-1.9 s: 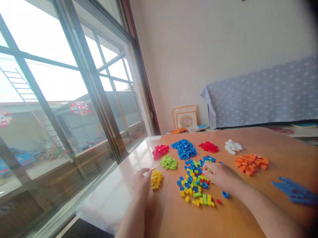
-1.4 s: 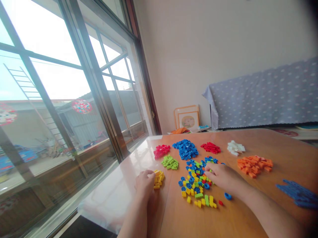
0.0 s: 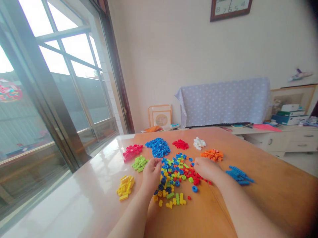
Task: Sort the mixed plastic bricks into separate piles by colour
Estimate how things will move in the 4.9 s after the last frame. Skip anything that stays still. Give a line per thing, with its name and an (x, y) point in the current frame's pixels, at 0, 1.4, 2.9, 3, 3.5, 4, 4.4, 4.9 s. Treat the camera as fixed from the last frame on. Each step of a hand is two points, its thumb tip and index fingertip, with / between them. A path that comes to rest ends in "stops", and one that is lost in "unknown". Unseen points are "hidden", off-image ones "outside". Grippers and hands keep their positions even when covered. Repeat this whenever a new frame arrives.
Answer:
small red bricks: hidden (179, 175) (183, 173) (182, 173) (173, 166) (171, 164) (171, 166) (171, 167)
left hand: (162, 163)/(163, 164) (176, 182)/(175, 174) (171, 167)/(172, 165) (170, 167)/(172, 164) (169, 164)/(171, 164) (168, 163)/(171, 167) (169, 163)/(171, 169) (170, 165)/(171, 170)
right hand: (198, 166)/(198, 169) (187, 178)/(186, 177) (188, 176)/(187, 176) (187, 177)/(186, 177) (178, 170)/(178, 170) (174, 165)/(176, 166) (173, 167)/(175, 168) (173, 167)/(174, 169)

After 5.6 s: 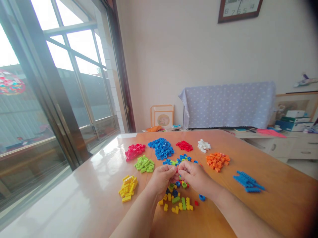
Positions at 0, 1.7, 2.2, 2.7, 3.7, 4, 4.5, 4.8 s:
small red bricks: (177, 171) (193, 151) (190, 151) (188, 150) hidden hidden hidden hidden
left hand: (178, 167)/(178, 173) (167, 166)/(167, 167) (166, 165)/(167, 166) (165, 165)/(167, 166) (167, 166)/(169, 165) (170, 170)/(173, 169) (169, 170)/(173, 168) (169, 173)/(174, 171)
right hand: (180, 171)/(181, 174) (192, 151)/(192, 151) unknown

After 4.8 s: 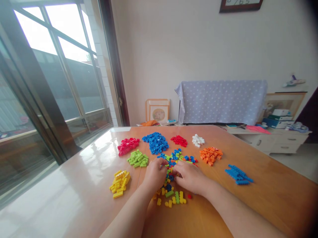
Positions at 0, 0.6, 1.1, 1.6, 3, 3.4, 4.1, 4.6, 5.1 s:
small red bricks: (178, 166) (173, 165) hidden hidden (172, 161) stops
left hand: (163, 168)/(168, 166) (171, 170)/(174, 165) (168, 164)/(168, 163) (167, 164)/(167, 164) (173, 162)/(170, 163) (174, 165)/(171, 166) (170, 164)/(171, 161) (171, 161)/(170, 162) (175, 164)/(172, 164)
right hand: (178, 177)/(177, 177) (175, 164)/(174, 169) (176, 171)/(172, 172) (180, 177)/(177, 177) (174, 163)/(173, 161) (175, 163)/(173, 163) stops

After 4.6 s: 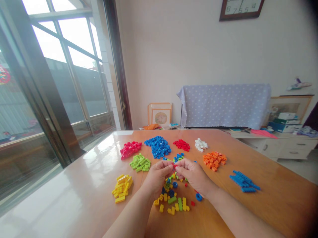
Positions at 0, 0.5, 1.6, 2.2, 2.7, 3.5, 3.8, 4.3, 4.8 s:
small red bricks: (174, 166) (175, 166) (174, 164) (189, 150) (185, 148) hidden hidden hidden hidden
left hand: (174, 166)/(173, 166) (178, 169)/(175, 169) (172, 165)/(172, 163) (163, 159)/(163, 160) (162, 158)/(162, 159) (164, 170)/(167, 166) (165, 173)/(168, 168) (166, 178)/(172, 173) (168, 173)/(171, 169)
right hand: (177, 167)/(176, 169) (176, 168)/(176, 170) (175, 163)/(177, 166) (188, 145)/(189, 146) (185, 148)/(186, 148) (190, 185)/(178, 180) (195, 181)/(188, 180) (193, 176)/(185, 174) (192, 175)/(187, 176)

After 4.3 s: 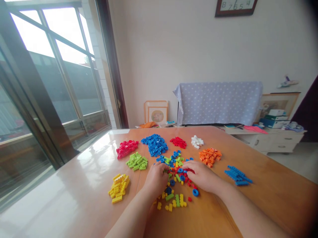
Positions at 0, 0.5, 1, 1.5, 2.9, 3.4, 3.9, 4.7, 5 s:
lime green brick: hidden hidden hidden (162, 160) (138, 155) hidden hidden hidden hidden
left hand: (163, 176)/(169, 171) (165, 171)/(168, 167) (169, 177)/(174, 174) (162, 160)/(162, 158) (143, 164)/(146, 163) (146, 161)/(148, 155) (166, 178)/(168, 174) (167, 176)/(170, 177) (167, 175)/(170, 175)
right hand: (190, 173)/(182, 172) (189, 172)/(183, 173) (186, 169)/(181, 171) (185, 168)/(181, 170) (187, 167)/(182, 169) (188, 166)/(184, 169) (195, 172)/(194, 175) (197, 172)/(194, 174) (203, 171)/(201, 170)

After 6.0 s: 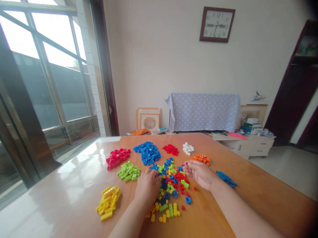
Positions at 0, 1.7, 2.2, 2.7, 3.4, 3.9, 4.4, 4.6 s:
heap of mixed-colour bricks: (172, 186) (167, 192) (167, 195) (168, 201) (169, 199) (169, 200) (169, 205) (171, 201)
right hand: (187, 164)/(187, 164) (156, 165)/(153, 166) (153, 169)/(154, 171) (161, 173)/(160, 177) (165, 171)/(162, 173) (158, 171)/(155, 172) unknown

